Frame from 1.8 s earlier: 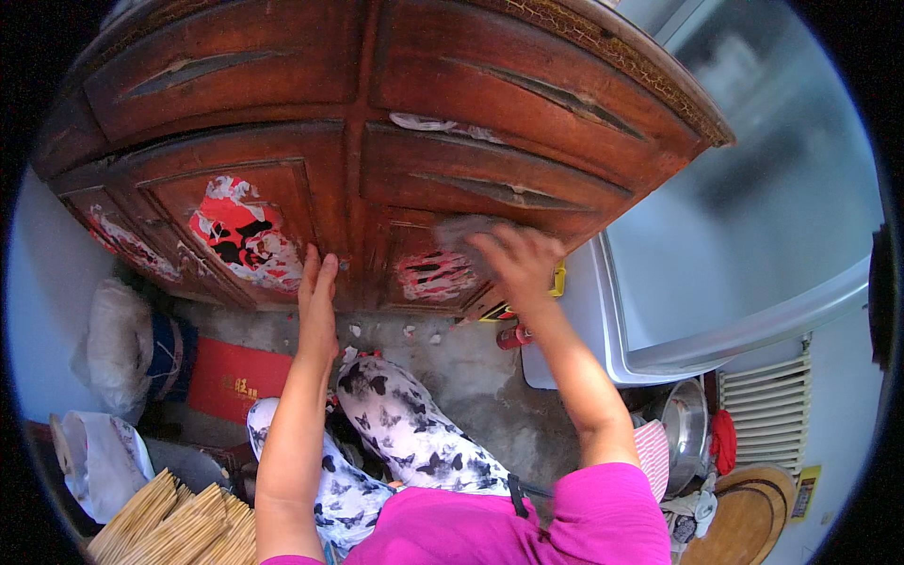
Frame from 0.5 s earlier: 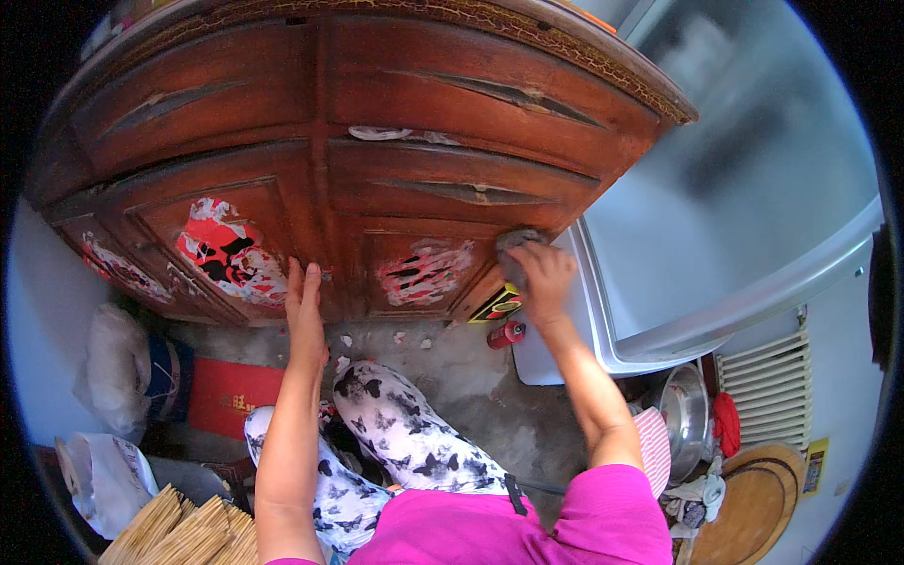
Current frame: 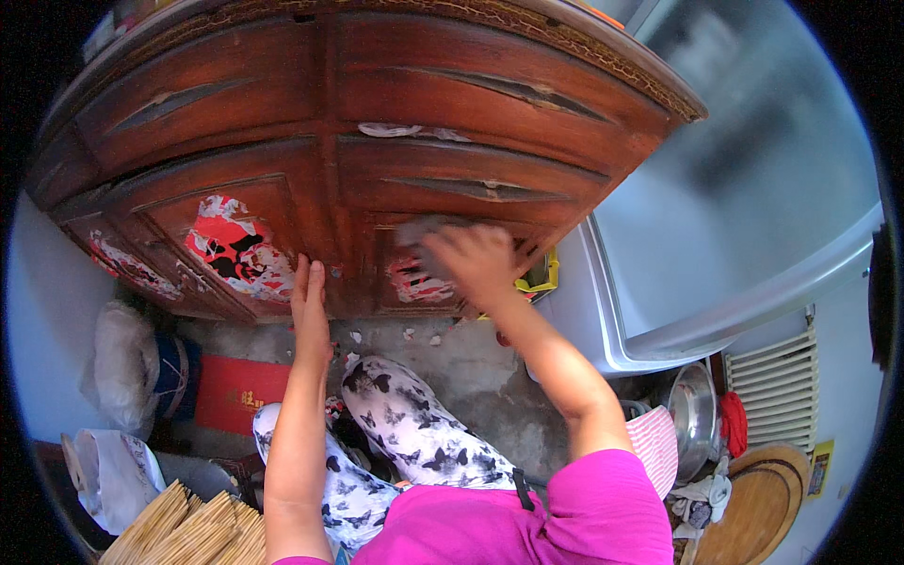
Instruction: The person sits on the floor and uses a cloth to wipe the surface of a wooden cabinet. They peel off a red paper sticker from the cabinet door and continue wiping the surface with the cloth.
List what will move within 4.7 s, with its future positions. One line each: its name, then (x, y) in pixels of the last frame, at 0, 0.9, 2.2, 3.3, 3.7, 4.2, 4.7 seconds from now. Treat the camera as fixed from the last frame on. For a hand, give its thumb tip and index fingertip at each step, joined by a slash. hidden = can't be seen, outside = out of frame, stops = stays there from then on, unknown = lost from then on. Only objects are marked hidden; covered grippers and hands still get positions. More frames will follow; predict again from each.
grey cleaning cloth: (427, 239) (567, 214) (413, 178) (332, 187) (592, 205) (425, 185) (372, 185)
right hand: (445, 259)/(428, 242) (584, 230)/(580, 200) (415, 186)/(398, 169) (348, 194)/(329, 181) (596, 211)/(594, 187) (448, 190)/(424, 172) (387, 185)/(360, 168)

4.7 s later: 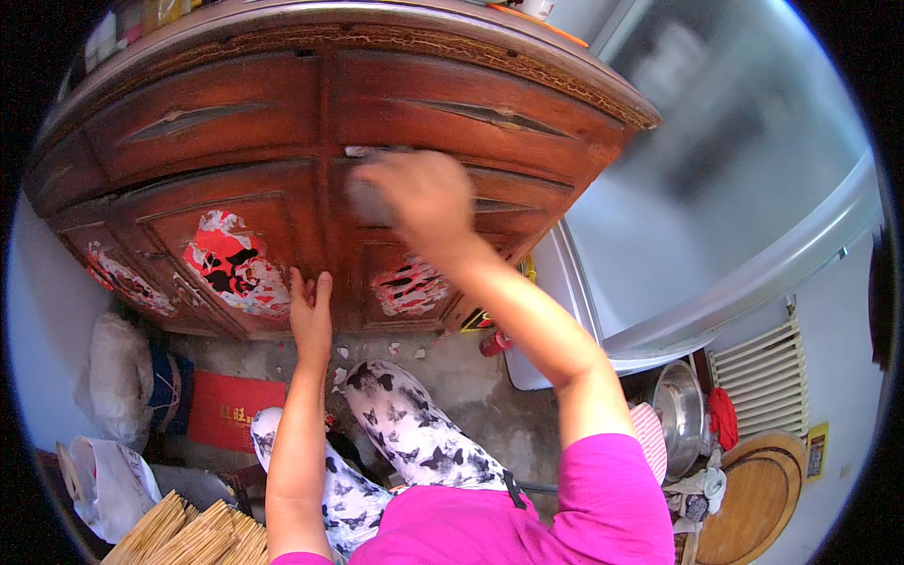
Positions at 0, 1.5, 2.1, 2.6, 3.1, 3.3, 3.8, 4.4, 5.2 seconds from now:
grey cleaning cloth: (373, 191) (603, 145) (335, 95) (636, 167) (578, 213) (555, 149) (263, 255) (148, 100) (112, 125)
left hand: (323, 275)/(294, 268) (318, 279)/(290, 268) (314, 284)/(284, 269) (319, 278)/(287, 265) (317, 284)/(289, 269) (315, 284)/(293, 274) (248, 262)/(260, 239) (155, 123)/(126, 112) (114, 144)/(93, 132)
right hand: (386, 191)/(364, 174) (623, 161)/(620, 126) (356, 85)/(336, 75) (645, 172)/(655, 142) (593, 226)/(596, 190) (578, 159)/(577, 120) (304, 298)/(255, 239) (544, 9)/(553, 6) (527, 14)/(540, 17)

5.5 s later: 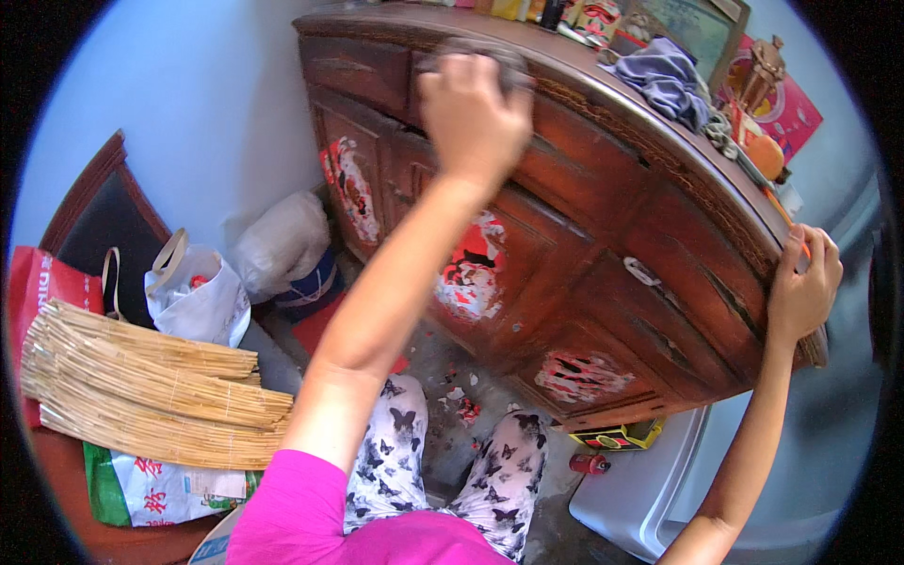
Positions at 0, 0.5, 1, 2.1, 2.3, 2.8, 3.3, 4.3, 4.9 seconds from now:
grey cleaning cloth: (483, 68) (403, 54) (596, 152) (415, 71) (417, 59) (594, 168) (505, 102) (538, 219) (578, 202)
left hand: (518, 85)/(484, 71) (420, 73)/(410, 52) (580, 178)/(589, 152) (441, 75)/(420, 51) (443, 70)/(423, 59) (564, 152)/(586, 132) (517, 132)/(519, 109) (509, 214)/(529, 200) (585, 211)/(592, 191)

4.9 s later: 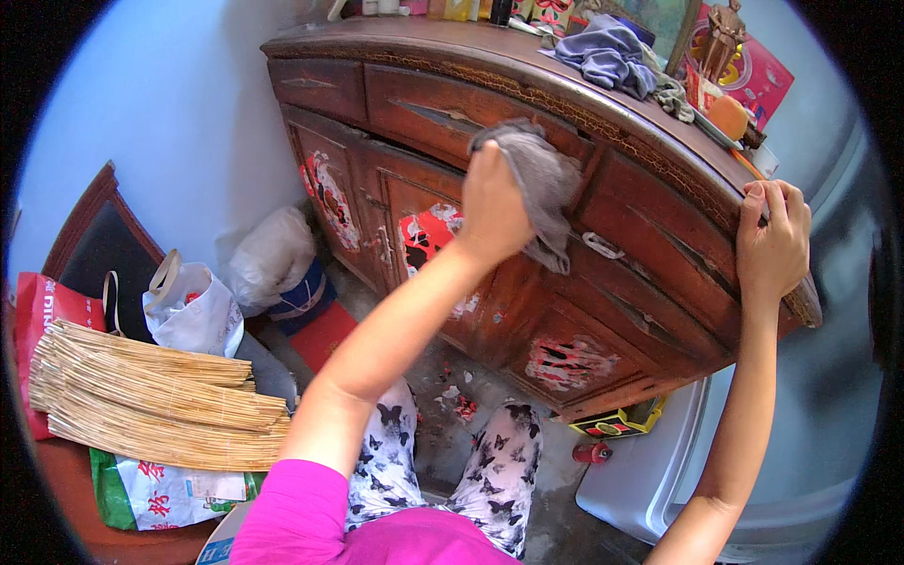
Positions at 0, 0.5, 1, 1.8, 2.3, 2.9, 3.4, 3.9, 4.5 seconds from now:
grey cleaning cloth: (537, 181) (389, 133) (513, 177) (510, 194) (406, 147) (537, 155) (522, 223) (525, 215) (529, 239)
left hand: (545, 189)/(549, 168) (395, 106)/(389, 93) (525, 178)/(529, 152) (541, 198)/(534, 177) (428, 137)/(424, 128) (558, 156)/(571, 127) (514, 228)/(541, 205) (508, 234)/(531, 218) (516, 253)/(525, 240)
right hand: (756, 183)/(762, 185) (750, 180)/(758, 181) (754, 183)/(757, 186) (758, 183)/(765, 183) (761, 195)/(771, 194) (759, 198)/(766, 202) stops

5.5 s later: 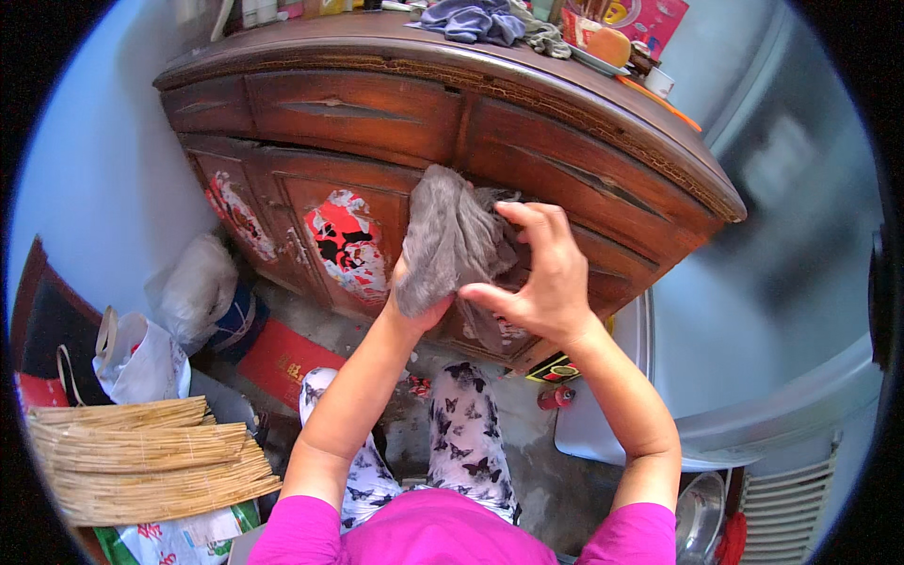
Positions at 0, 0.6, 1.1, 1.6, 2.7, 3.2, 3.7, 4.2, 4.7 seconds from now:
grey cleaning cloth: (452, 243) (646, 213) (455, 119) (686, 204) (612, 176) (689, 231) (580, 178) (446, 147) (590, 128)
left hand: (421, 226)/(455, 191) (526, 324)/(535, 269) (456, 258)/(458, 243) (504, 290)/(477, 237) (493, 292)/(465, 231) (479, 289)/(460, 230) (489, 284)/(461, 227) (440, 155)/(423, 134) (601, 177)/(601, 148)
right hand: (467, 285)/(505, 211) (694, 220)/(697, 178) (472, 126)/(440, 94) (714, 223)/(696, 179) (634, 171)/(617, 143) (719, 228)/(711, 197) (616, 179)/(596, 149) (695, 165)/(701, 147) (719, 103)/(726, 101)

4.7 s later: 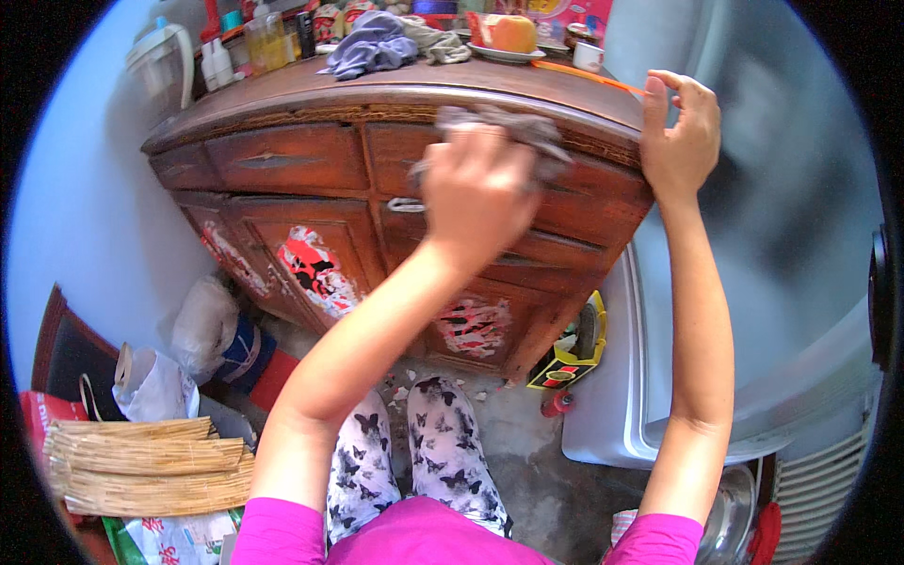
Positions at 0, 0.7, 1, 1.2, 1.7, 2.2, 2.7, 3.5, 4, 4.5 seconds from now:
grey cleaning cloth: (506, 141) (379, 137) (512, 137) (578, 159) (369, 143) (362, 217) (372, 219) (472, 140) (373, 158) (460, 265)
left hand: (526, 188)/(518, 160) (376, 167)/(372, 135) (518, 186)/(515, 175) (586, 199)/(583, 187) (354, 164)/(347, 136) (353, 233)/(347, 205) (368, 243)/(370, 217) (482, 171)/(483, 161) (363, 177)/(366, 146) (423, 242)/(465, 220)
right hand: (645, 80)/(658, 77) (644, 80)/(655, 80) (639, 80)/(653, 82) (642, 82)/(652, 85) (634, 74)/(645, 74) (637, 83)/(646, 81) (637, 86)/(646, 82) (638, 85)/(645, 82) (649, 89)/(653, 85) (511, 313)/(526, 278)

